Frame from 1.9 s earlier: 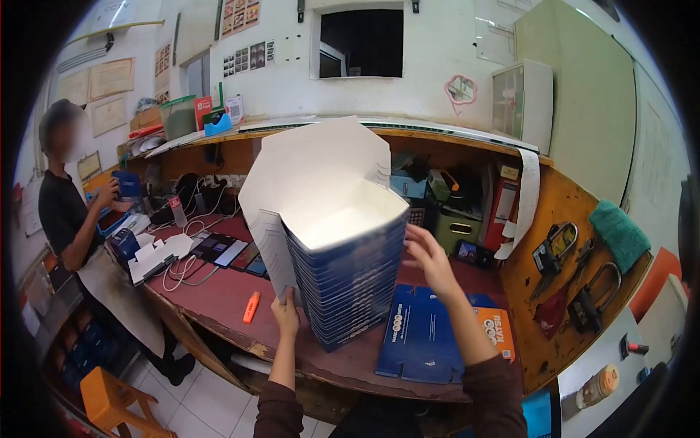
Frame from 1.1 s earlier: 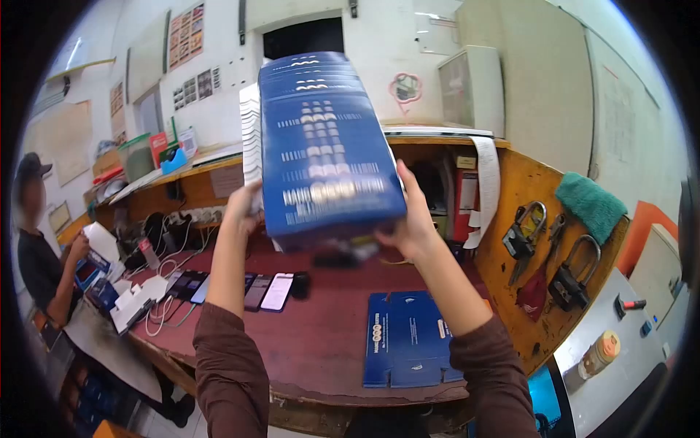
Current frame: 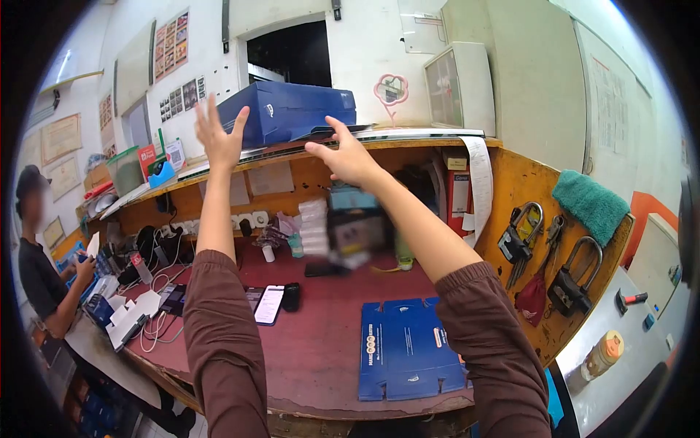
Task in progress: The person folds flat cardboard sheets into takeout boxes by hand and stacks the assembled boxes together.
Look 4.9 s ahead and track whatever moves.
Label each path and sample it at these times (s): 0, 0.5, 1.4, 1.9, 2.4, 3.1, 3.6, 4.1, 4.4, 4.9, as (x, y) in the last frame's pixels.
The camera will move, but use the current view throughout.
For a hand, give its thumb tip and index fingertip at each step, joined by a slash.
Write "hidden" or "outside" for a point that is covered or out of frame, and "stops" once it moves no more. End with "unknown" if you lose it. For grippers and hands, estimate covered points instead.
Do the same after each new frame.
stack of nested blue takeout boxes: (287, 113) (285, 128) (272, 269) (249, 275) (247, 271) (264, 267) (261, 265) (255, 264) (250, 266) (256, 272)
left hand: (250, 111)/(207, 96) (286, 194)/(254, 159) (277, 346)/(258, 320) (276, 348)/(246, 326) (277, 347)/(247, 334) (298, 348)/(267, 338) (295, 338)/(267, 333) (285, 336)/(262, 334) (279, 336)/(256, 333) (362, 347)/(347, 325)
right hand: (308, 147)/(332, 122) (322, 146)/(346, 151) (311, 289)/(311, 245) (295, 289)/(288, 252) (295, 309)/(306, 280) (294, 325)/(312, 284) (290, 325)/(303, 280) (285, 324)/(296, 280) (279, 325)/(294, 283) (398, 338)/(404, 307)

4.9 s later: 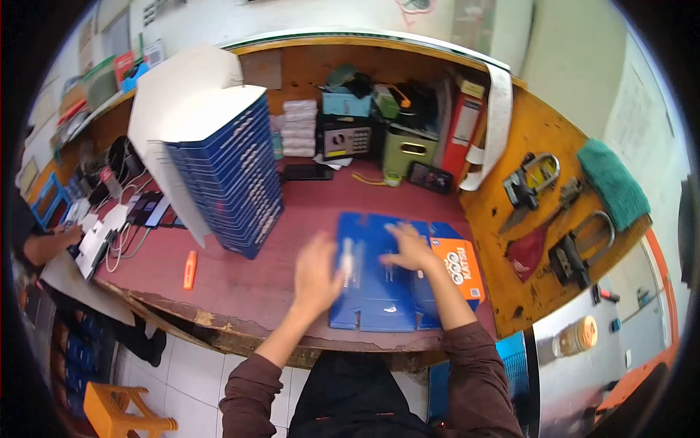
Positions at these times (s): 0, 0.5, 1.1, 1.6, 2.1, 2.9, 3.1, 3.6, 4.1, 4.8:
bundle of flat blue box sheets: (396, 274) (399, 273) (399, 278) (392, 272) (392, 264) (346, 410) (351, 401) (357, 427) (350, 426) (345, 419)
left hand: (340, 267)/(327, 239) (352, 251)/(337, 249) (354, 245)/(338, 245) (344, 234)/(341, 242) (302, 257)/(292, 240) (231, 408)/(210, 373) (253, 412)/(232, 370) outside/(262, 406) (318, 437)/(257, 403) (312, 429)/(252, 388)
right hand: (380, 261)/(390, 227) (452, 268)/(478, 262) (450, 284)/(478, 280) (445, 285)/(474, 282) (499, 277)/(507, 263) (444, 426)/(444, 413) (450, 433)/(441, 406) outside outside/(334, 432) outside/(319, 428)

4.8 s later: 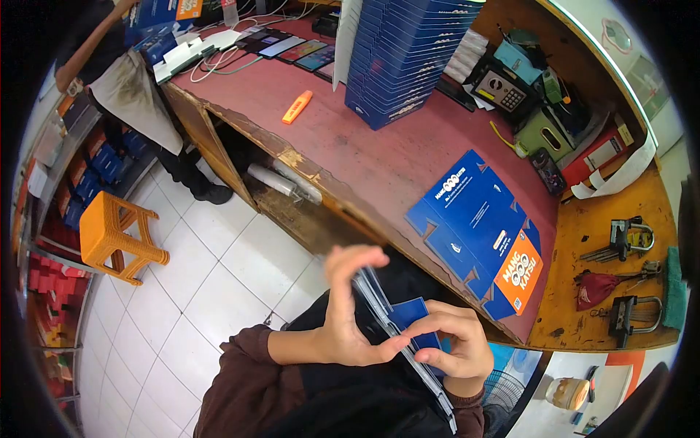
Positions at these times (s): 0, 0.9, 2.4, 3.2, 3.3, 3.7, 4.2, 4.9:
bundle of flat blue box sheets: (399, 337) (402, 333) (403, 333) (398, 327) (399, 327) (399, 327) (404, 328) (401, 319)
left hand: (404, 335)/(368, 251) (399, 339)/(363, 241) (397, 328)/(371, 239) (397, 330)/(371, 238) (397, 330)/(372, 238) (394, 330)/(371, 240) (398, 329)/(375, 238) (405, 330)/(377, 233)
right hand: (412, 360)/(408, 336) (411, 354)/(408, 337) (426, 331)/(415, 318) (406, 352)/(408, 338) (406, 351)/(409, 337) (411, 347)/(412, 335) (417, 342)/(411, 333) (409, 351)/(411, 338)

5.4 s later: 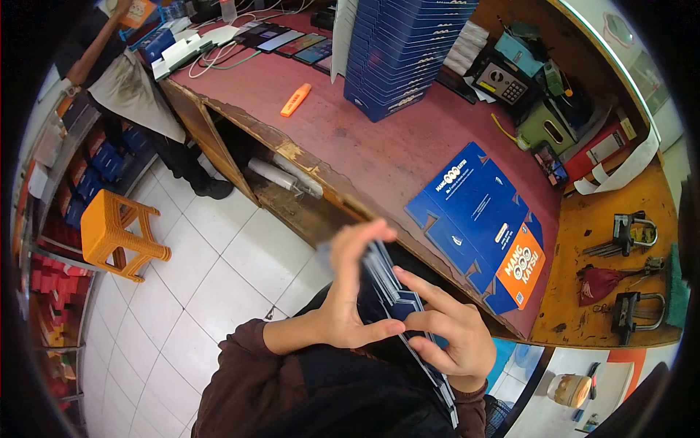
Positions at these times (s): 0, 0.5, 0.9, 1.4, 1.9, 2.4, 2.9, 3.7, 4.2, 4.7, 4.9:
bundle of flat blue box sheets: (400, 311) (411, 310) (435, 316) (464, 300) (462, 291) (539, 161) (529, 179) (517, 194) (526, 188) (526, 202) (547, 168)
single flat blue box sheet: (481, 224) (481, 224) (493, 229) (504, 220) (484, 245) (594, 105) hidden hidden hidden hidden hidden
left hand: (402, 323)/(375, 223) (416, 325)/(386, 224) (452, 189)/(443, 168) (463, 178)/(464, 158) (398, 197)/(410, 196) (470, 119)/(464, 99) (477, 138)/(465, 114) (455, 175)/(444, 162) (456, 181)/(443, 164) (462, 180)/(445, 161) (506, 134)/(495, 55)
right hand: (414, 338)/(411, 328) (418, 345)/(422, 325) (445, 352)/(447, 328) (472, 330)/(472, 305) (511, 314)/(518, 254) unknown

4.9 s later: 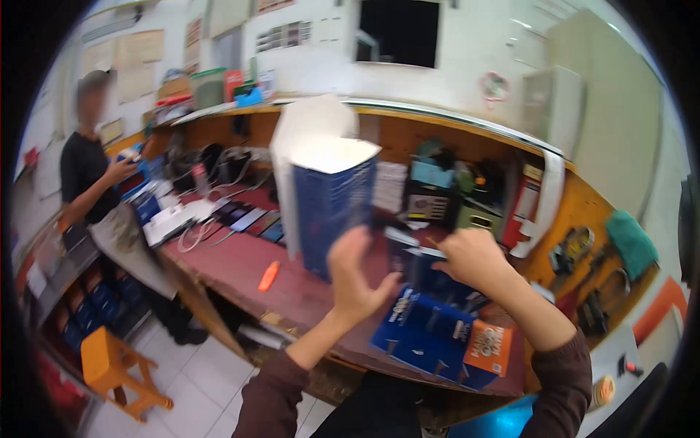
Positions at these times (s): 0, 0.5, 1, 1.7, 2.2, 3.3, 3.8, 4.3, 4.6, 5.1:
bundle of flat blue box sheets: (437, 276) (427, 313) (429, 311) (429, 315) (425, 309) (436, 314) (433, 314) (424, 315) (426, 311) (432, 317)
left hand: (394, 273)/(363, 235) (399, 351)/(376, 343) (401, 318)/(388, 317) (414, 339)/(399, 331) (415, 330)/(400, 333) (420, 344)/(418, 334) (415, 345)/(415, 337) (416, 354)/(410, 341) (441, 340)/(426, 331) (457, 349)/(453, 340)
right hand: (436, 270)/(453, 257) (409, 353)/(424, 337) (406, 328)/(409, 305) (427, 355)/(449, 331) (445, 322)/(449, 322) (446, 357)/(455, 351) (442, 342)/(449, 329) (441, 315)/(459, 291) (464, 311)/(474, 298) (462, 376)/(476, 343)

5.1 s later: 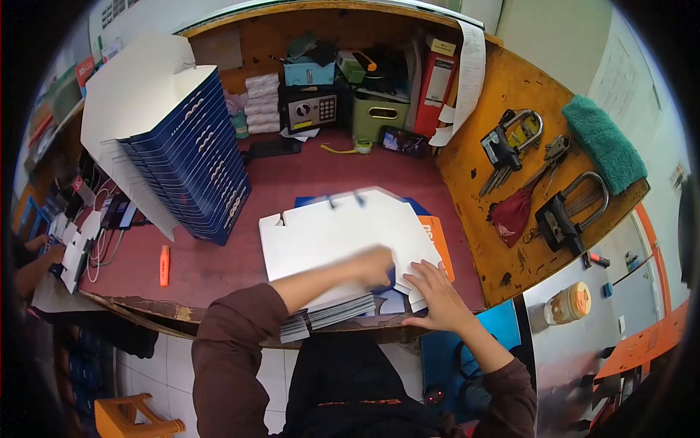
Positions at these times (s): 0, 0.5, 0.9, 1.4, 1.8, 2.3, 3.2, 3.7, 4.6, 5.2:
bundle of flat blue box sheets: (345, 254) (339, 250) (336, 257) (331, 258) (332, 258) (337, 250) (347, 251) (341, 167) (356, 190) (371, 189)
left hand: (390, 286)/(381, 274) (376, 284)/(374, 282) (377, 291)/(378, 283) (384, 295)/(377, 268) (359, 324)/(339, 297) (325, 258)/(314, 248) (286, 249)/(277, 266) (235, 190)/(260, 190) (329, 242)/(272, 215) (326, 243)/(261, 210)
right hand: (406, 317)/(410, 275) (393, 279)/(398, 272) (391, 243)/(399, 216) (400, 245)/(408, 216) (393, 244)/(386, 221) (390, 231)/(402, 208) (462, 287)/(461, 277) (413, 230)/(419, 210) (408, 242)/(423, 225) (428, 243)/(432, 232)

